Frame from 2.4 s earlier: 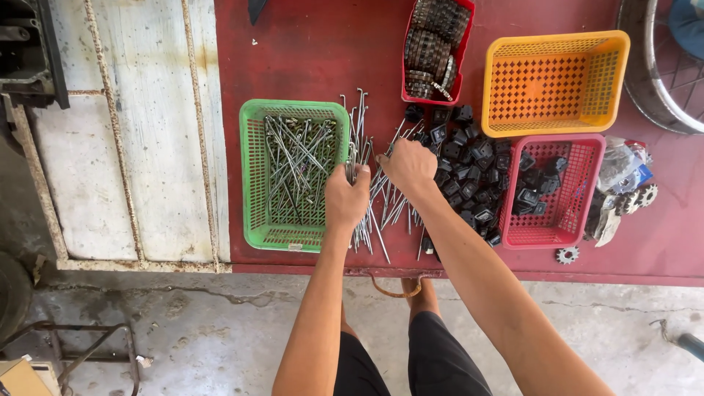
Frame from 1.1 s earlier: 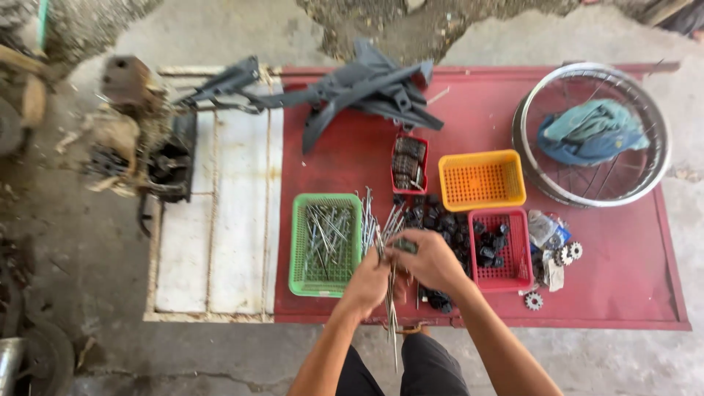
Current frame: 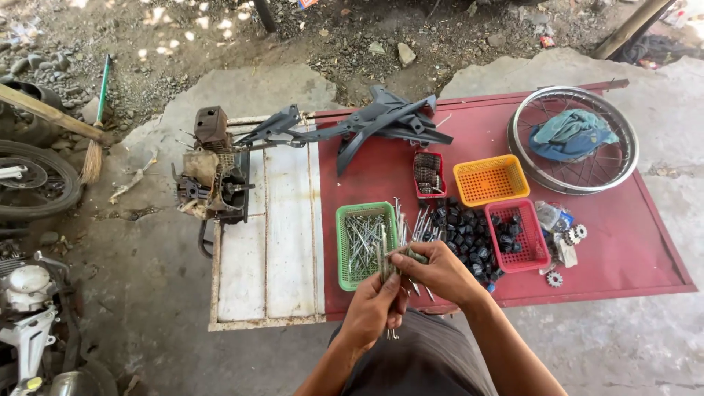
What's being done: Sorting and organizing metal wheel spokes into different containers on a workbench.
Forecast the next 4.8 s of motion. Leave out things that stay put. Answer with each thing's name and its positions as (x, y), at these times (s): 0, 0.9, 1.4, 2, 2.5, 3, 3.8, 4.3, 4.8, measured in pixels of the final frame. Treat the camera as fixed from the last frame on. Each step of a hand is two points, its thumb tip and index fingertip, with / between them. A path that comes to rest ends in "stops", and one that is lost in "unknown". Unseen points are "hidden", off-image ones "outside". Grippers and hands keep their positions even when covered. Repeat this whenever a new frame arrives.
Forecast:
bunch of metal spokes: (386, 275) (394, 280) (362, 249) (440, 282) (408, 259) (382, 284) (417, 263) (400, 267) (358, 281)
grey-green rag: (407, 255) (433, 230) (393, 259) (479, 214) (448, 259) (424, 233) (455, 234) (440, 257) (395, 241)
single metal spoke: hidden (426, 228) (404, 224) (472, 244) (442, 226) (413, 254) (449, 232) (434, 234) (388, 247)
left hand: (395, 274)/(404, 291) (416, 286)/(421, 288) (390, 271)/(387, 272) (461, 288)/(468, 286) (447, 279)/(439, 281) (405, 308)/(406, 308) (445, 281)/(443, 282) (441, 285)/(435, 286) (381, 296)/(386, 291)
right hand: (395, 261)/(387, 264) (423, 226)/(414, 239) (392, 259)/(380, 251) (480, 201)/(465, 203) (442, 264)/(434, 262) (414, 228)/(410, 231) (447, 227)/(442, 227) (433, 248)/(429, 248) (388, 231)/(385, 231)

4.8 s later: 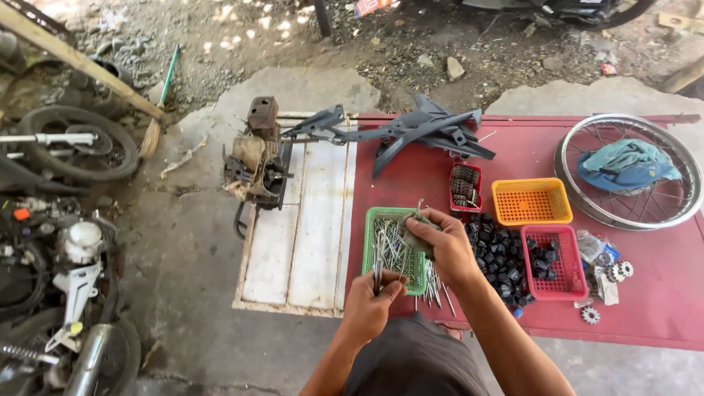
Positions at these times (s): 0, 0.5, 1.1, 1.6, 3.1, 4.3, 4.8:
bunch of metal spokes: (378, 270) (373, 245) (450, 270) (405, 244) (459, 262) (376, 249) (390, 269)
grey-green rag: (419, 233) (408, 254) (487, 221) (439, 256) (495, 244) (405, 273) (436, 244)
single metal spoke: (411, 240) (414, 229) (478, 242) (438, 221) (488, 231) (411, 235) (426, 256)
left hand: (399, 286)/(404, 283) (405, 281)/(395, 278) (467, 290)/(473, 285) (438, 270)/(431, 269) (492, 289)/(484, 289) (402, 280)/(394, 281) (403, 298)/(404, 299)
right hand: (414, 223)/(411, 223) (406, 242)/(399, 245) (486, 206)/(477, 208) (433, 247)/(431, 252) (491, 229)/(487, 230) (402, 262)/(399, 263) (437, 231)/(432, 233)

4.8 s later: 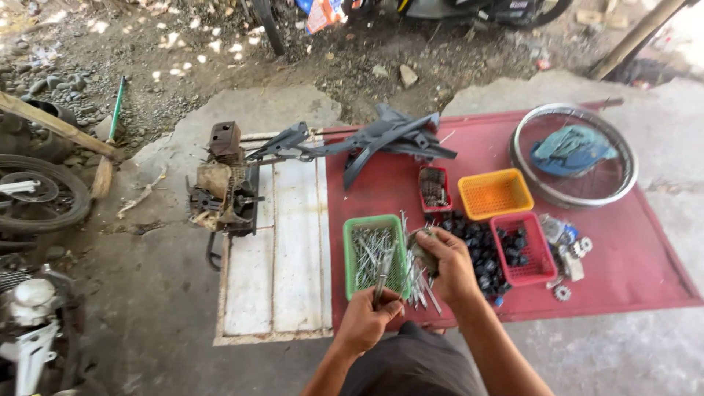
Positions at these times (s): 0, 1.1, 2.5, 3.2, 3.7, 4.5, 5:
bunch of metal spokes: (382, 279) (430, 254) (441, 277) (411, 280) (380, 262) (366, 261) (425, 267)
grey-green rag: (424, 249) (462, 231) (469, 226) (445, 231) (410, 267) (406, 258) (441, 250)
single metal spoke: (416, 262) (455, 226) (465, 248) (439, 254) (403, 265) hidden hidden
left hand: (399, 306)/(400, 307) (464, 277)/(458, 275) (464, 293)/(468, 292) (440, 296)/(444, 293) (406, 282)/(402, 282) (371, 258)/(375, 259) (426, 262)/(438, 267)
right hand: (423, 236)/(418, 238) (455, 226)/(454, 235) (465, 216)/(460, 223) (436, 219)/(432, 226) (398, 266)/(396, 265) (410, 239)/(404, 249) (434, 249)/(431, 242)

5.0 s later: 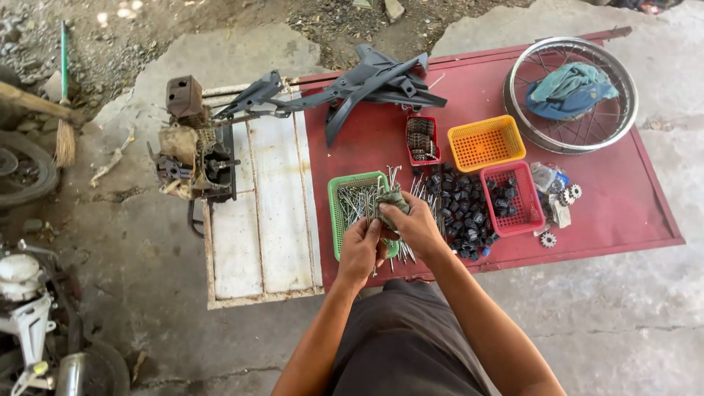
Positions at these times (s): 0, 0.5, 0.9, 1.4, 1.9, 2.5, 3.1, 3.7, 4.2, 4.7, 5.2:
bunch of metal spokes: (374, 225) (377, 236) (333, 234) (361, 229) (389, 214) (367, 236) (370, 203) (371, 221) (352, 227) (383, 235) (350, 219)
grey-green rag: (391, 207) (424, 185) (371, 230) (409, 185) (442, 176) (402, 165) (406, 198) (417, 171) (382, 206) (435, 173) (376, 212)
single metal spoke: (380, 204) (421, 173) (373, 180) (405, 179) (439, 162) (396, 187) (413, 159) (414, 166) (383, 174) (428, 185) (362, 165)
left hand: (375, 220)/(386, 225) (391, 237)/(401, 241) (376, 237)/(371, 246) (379, 239)/(385, 246) (425, 237)/(415, 238) (382, 253)/(388, 253) (397, 228)/(391, 229) (410, 235)/(404, 233) (383, 243)/(379, 241) (406, 259)/(407, 255) (386, 233)/(380, 228)
right hand: (383, 206)/(380, 198) (415, 176)/(413, 177) (357, 236)/(358, 232) (401, 172)/(400, 170) (437, 156)/(430, 157) (402, 150)/(391, 149) (403, 189)/(395, 187) (414, 154)/(409, 154) (372, 204)/(369, 198) (442, 157)/(431, 156) (369, 216)/(366, 213)

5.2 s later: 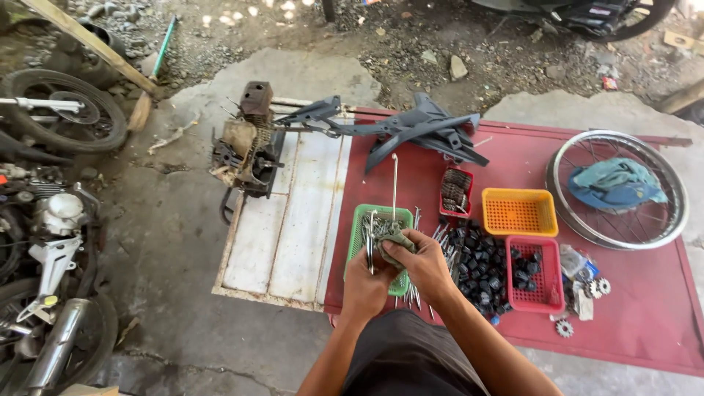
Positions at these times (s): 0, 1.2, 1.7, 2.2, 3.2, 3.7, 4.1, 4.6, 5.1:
bunch of metal spokes: (370, 244) (381, 258) (361, 259) (375, 269) (425, 288) (383, 270) (352, 249) (380, 253) (410, 264)
grey-green rag: (395, 245) (411, 236) (395, 226) (421, 231) (473, 235) (422, 269) (387, 262) (401, 242) (464, 241)
single metal spoke: (394, 200) (415, 214) (395, 221) (410, 245) (463, 253) (409, 238) (392, 239) hidden hidden
single metal spoke: hidden hidden hidden hidden hidden hidden hidden (390, 243) (450, 246)
left hand: (398, 268)/(394, 261) (405, 279)/(399, 276) (388, 285)/(383, 282) (387, 296)/(387, 293) (446, 312)/(449, 310) (412, 288)/(409, 287) (356, 260)/(364, 262) (380, 257)/(388, 268) (410, 272)/(424, 283)
right hand: (387, 246)/(385, 243) (406, 240)/(403, 240) (391, 219)/(385, 217) (413, 221)/(417, 221) (473, 230)/(468, 227) (419, 260)/(412, 260) (381, 262)/(382, 268) (392, 235)/(391, 235) (459, 225)/(454, 225)

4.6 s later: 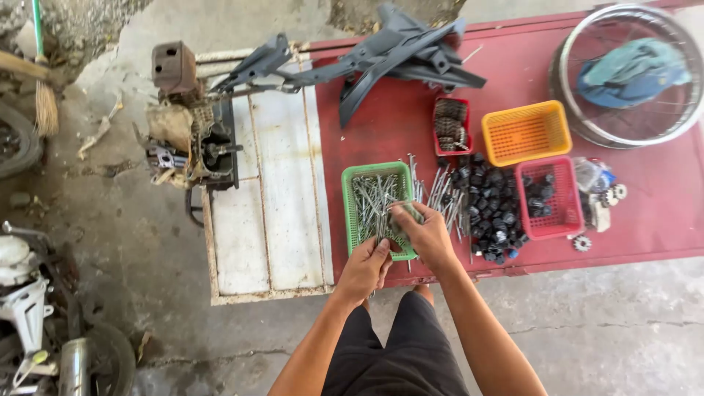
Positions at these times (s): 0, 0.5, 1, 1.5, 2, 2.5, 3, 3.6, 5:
bunch of metal spokes: (381, 236) (428, 261) (429, 286) (368, 302) (375, 278) (416, 266) (374, 260) (369, 259) (366, 277)
grey-green rag: (404, 216) (499, 222) (467, 269) (441, 232) (415, 275) (498, 205) (416, 263) (434, 235) (440, 230)
single metal spoke: (391, 220) (479, 230) (466, 245) (421, 262) (430, 232) (484, 233) (427, 212) (439, 220) (421, 253)
left hand: (382, 241)/(396, 252) (431, 271)/(450, 279) (449, 283)/(460, 298) (401, 314)/(397, 310) (403, 300)/(408, 293) (454, 296)/(452, 279) (412, 283)/(398, 290) (397, 285)/(371, 297) (395, 309)/(364, 317)
right hand: (390, 211)/(389, 208) (489, 203)/(481, 202) (463, 267)/(451, 273) (449, 224)/(435, 231) (417, 273)/(402, 274) (509, 193)/(502, 203) (418, 257)/(407, 261) (440, 227)/(434, 234) (448, 213)/(433, 207)

